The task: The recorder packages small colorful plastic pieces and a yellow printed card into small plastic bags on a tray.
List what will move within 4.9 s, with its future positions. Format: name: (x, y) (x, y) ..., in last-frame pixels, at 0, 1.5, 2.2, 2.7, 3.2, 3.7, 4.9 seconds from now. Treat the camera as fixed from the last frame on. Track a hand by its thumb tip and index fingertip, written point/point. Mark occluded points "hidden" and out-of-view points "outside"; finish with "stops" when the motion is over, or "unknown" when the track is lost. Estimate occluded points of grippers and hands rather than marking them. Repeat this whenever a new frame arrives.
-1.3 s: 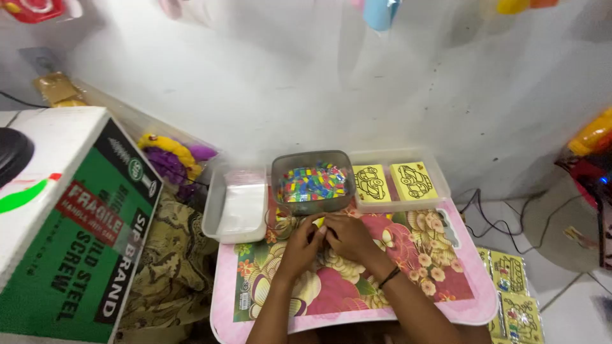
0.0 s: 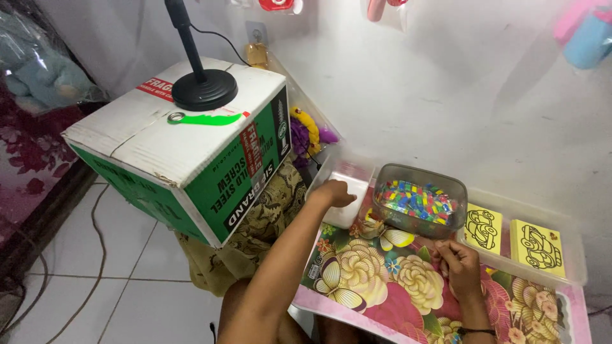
clear plastic bag: (346, 198) (428, 263) (445, 255) (446, 253) (445, 255) (447, 254) (439, 254)
left hand: (355, 196)/(345, 193) (417, 251)/(434, 246) (427, 261)/(436, 238) (435, 255)/(443, 242) (427, 245)/(425, 253) (426, 243)/(422, 250) (412, 231)/(418, 250)
right hand: (441, 244)/(435, 252) (496, 253)/(461, 249) (472, 252)/(467, 249) (482, 249)/(475, 244) (480, 250)/(476, 249) (481, 250)/(479, 251) (484, 246)/(465, 243)

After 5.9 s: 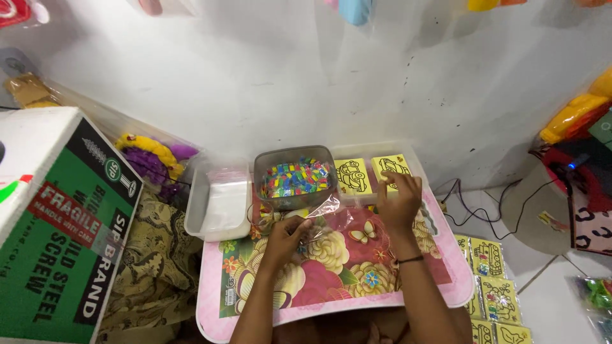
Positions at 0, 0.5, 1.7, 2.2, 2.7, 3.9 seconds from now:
yellow card with car drawing: (352, 176) (352, 176) (360, 156) (376, 191) (362, 204) (350, 204)
right hand: (384, 179)/(384, 174) (351, 185)/(372, 180) (365, 168)/(376, 168) (383, 199)/(401, 170) (374, 202)/(389, 186) (370, 206)/(382, 205)

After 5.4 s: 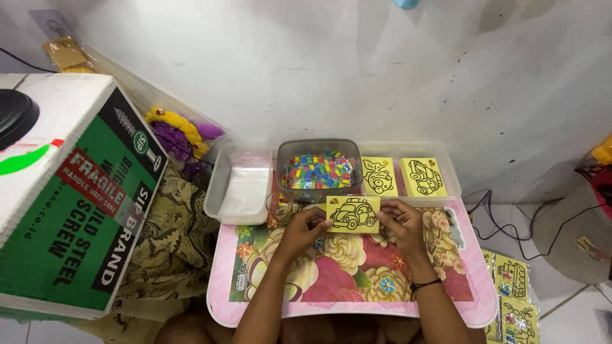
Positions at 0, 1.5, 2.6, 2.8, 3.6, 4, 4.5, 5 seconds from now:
yellow card with car drawing: (353, 214) (343, 219) (343, 218) (344, 218) stops
right hand: (378, 214)/(378, 206) (372, 219)/(369, 209) (372, 216)/(370, 208) (372, 216)/(369, 209) (384, 209)/(378, 201) (378, 214)/(373, 210) (376, 215)/(370, 208) (391, 206)/(385, 203)

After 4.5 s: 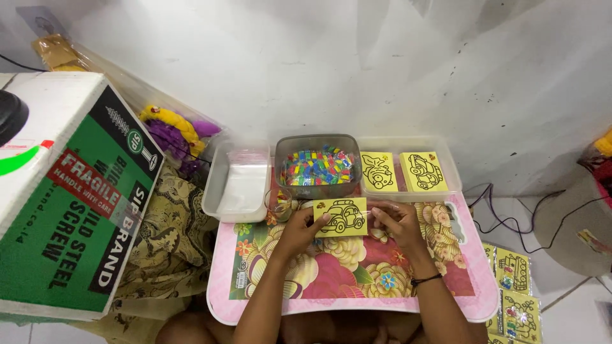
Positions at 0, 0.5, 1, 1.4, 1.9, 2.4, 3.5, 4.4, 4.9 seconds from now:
small packet of colorful pieces: hidden hidden hidden hidden hidden (296, 178) (304, 167) (383, 207) (398, 212)
right hand: (375, 212)/(370, 205) (391, 203)/(384, 200) (420, 191)/(411, 191) (336, 169)/(334, 169) (297, 176)/(318, 186) (294, 174)/(312, 185) (310, 170)/(307, 163) (394, 205)/(396, 205) (409, 210)/(411, 212)

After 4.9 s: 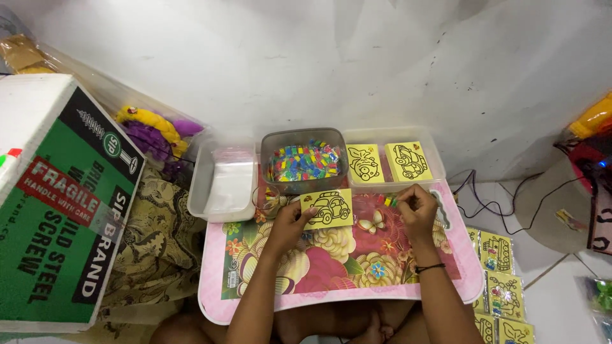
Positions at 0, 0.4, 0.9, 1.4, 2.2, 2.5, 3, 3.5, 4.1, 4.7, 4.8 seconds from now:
clear plastic bag: (342, 208) (342, 209) (343, 211) (344, 216) (346, 222) (341, 222) (346, 218) stops
yellow card with car drawing: (326, 208) (326, 209) (329, 212) (333, 216) (337, 223) (331, 222) (336, 219) stops
small packet of colorful pieces: (389, 202) (390, 204) (375, 210) (360, 208) (341, 213) (329, 211) stops
left hand: (316, 209)/(319, 208) (315, 208)/(319, 207) (317, 210)/(322, 208) (320, 212)/(323, 215) (324, 221)/(328, 220) (322, 214)/(325, 217) (322, 217)/(324, 218) (323, 218)/(325, 221) (322, 215)/(318, 227) stops
right hand: (400, 200)/(402, 202) (399, 200)/(400, 201) (385, 208)/(383, 204) (369, 207)/(373, 206) (355, 213)/(356, 210) (341, 210)/(349, 212) (345, 211)/(349, 212) (347, 209)/(347, 211) stops

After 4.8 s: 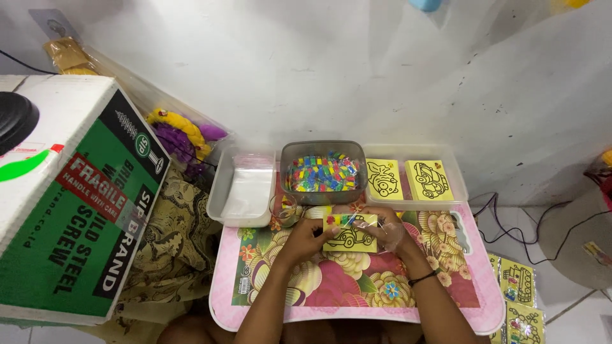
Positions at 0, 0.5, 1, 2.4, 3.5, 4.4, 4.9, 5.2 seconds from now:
clear plastic bag: (361, 233) (359, 233) (358, 232) (341, 235) (343, 240) (356, 228) stops
small packet of colorful pieces: (344, 221) (343, 219) (340, 219) (327, 215) hidden (334, 216) stops
small thin stick: hidden hidden hidden hidden (282, 209) (404, 208) (389, 236) (388, 237)
left hand: (339, 230)/(332, 239) (337, 227)/(332, 238) (335, 226)/(334, 233) (331, 226)/(328, 235) (330, 230)/(330, 216) (329, 224)/(333, 228) stops
right hand: (357, 224)/(358, 224) (355, 227)/(358, 225) (356, 221)/(358, 224) (329, 204)/(328, 198) (290, 218)/(288, 213) (412, 206)/(413, 209) (385, 222)/(389, 220) (385, 222)/(390, 220)

